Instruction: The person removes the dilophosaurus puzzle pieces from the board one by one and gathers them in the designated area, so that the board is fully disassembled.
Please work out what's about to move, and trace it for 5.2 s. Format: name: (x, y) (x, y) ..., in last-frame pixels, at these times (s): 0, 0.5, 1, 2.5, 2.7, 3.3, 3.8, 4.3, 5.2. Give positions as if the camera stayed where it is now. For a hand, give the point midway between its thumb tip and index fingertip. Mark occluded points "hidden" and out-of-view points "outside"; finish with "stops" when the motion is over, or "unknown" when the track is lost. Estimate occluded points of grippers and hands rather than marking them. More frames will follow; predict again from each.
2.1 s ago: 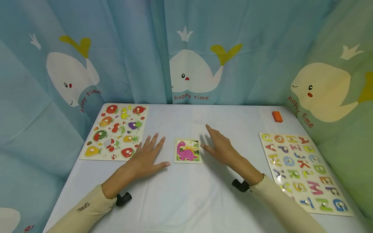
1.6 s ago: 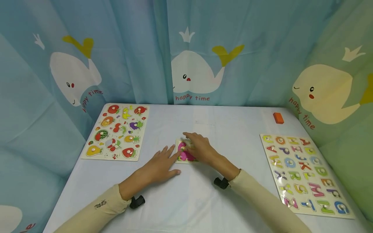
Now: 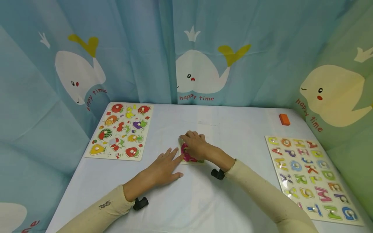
jigsaw piece with pink dinosaur head: (184, 144) (185, 143) (187, 142) (222, 140) stops
right hand: (189, 145) (188, 146) (194, 139) (229, 138) (229, 136) (201, 142) (198, 144) stops

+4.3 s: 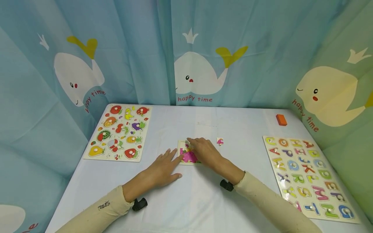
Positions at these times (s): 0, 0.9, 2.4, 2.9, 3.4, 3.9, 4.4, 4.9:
white jigsaw piece with pink spot: (189, 144) (189, 145) (190, 144) (190, 143) (194, 141) (231, 138) (232, 142) (233, 142)
right hand: (196, 145) (196, 148) (196, 144) (197, 143) (205, 139) (240, 137) (241, 140) (228, 137)

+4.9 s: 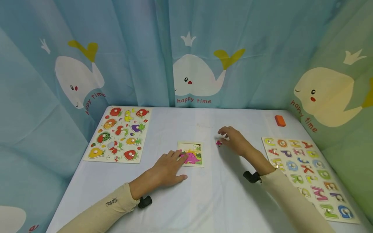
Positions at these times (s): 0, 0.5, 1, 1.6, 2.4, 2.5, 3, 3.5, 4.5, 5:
green and white corner jigsaw piece: (198, 148) (198, 148) (197, 146) (196, 147) (204, 142) (211, 138) (245, 143) stops
right hand: (227, 137) (203, 147) (203, 147) (202, 148) (212, 141) (220, 138) (254, 141) (253, 142) (193, 151) (193, 153)

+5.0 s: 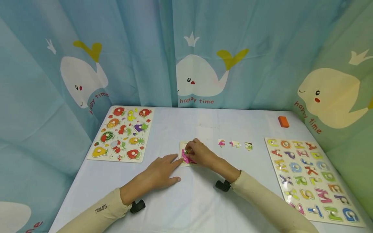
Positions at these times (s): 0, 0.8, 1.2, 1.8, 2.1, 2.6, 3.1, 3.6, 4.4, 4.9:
pink and green edge jigsaw piece: (186, 152) (186, 151) (194, 144) (222, 151) stops
pink and yellow cross-shaped jigsaw piece: (193, 154) (193, 154) (193, 154) (193, 154) (193, 154) (193, 154) (192, 152) (192, 152) (212, 146) (240, 153)
right hand: (195, 154) (194, 153) (204, 144) (230, 151) (228, 151) (220, 149) (199, 152) (198, 154) (221, 146) (249, 150)

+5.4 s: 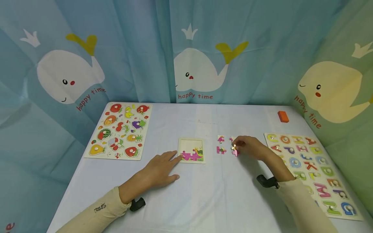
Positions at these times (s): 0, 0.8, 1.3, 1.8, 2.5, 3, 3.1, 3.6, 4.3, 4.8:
yellow and green edge jigsaw piece: (199, 151) (199, 151) (199, 151) (198, 150) (199, 151) (228, 143) (237, 143) (249, 153) stops
right hand: (242, 147) (224, 146) (206, 152) (205, 151) (209, 150) (239, 142) (248, 143) (258, 151) (242, 147) (195, 154)

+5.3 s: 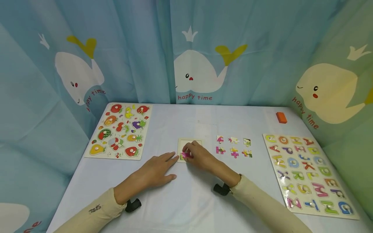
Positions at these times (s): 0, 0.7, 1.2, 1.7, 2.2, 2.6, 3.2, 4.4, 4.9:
pink and green corner jigsaw piece: (185, 155) (187, 155) (219, 155) (220, 161) stops
mostly pink jigsaw piece: (192, 157) (192, 157) (192, 157) (192, 157) (192, 157) (192, 157) (192, 156) (232, 159) (235, 163)
right hand: (192, 156) (193, 153) (227, 153) (229, 158) (226, 157) (208, 156) (200, 159) (242, 160) (246, 163)

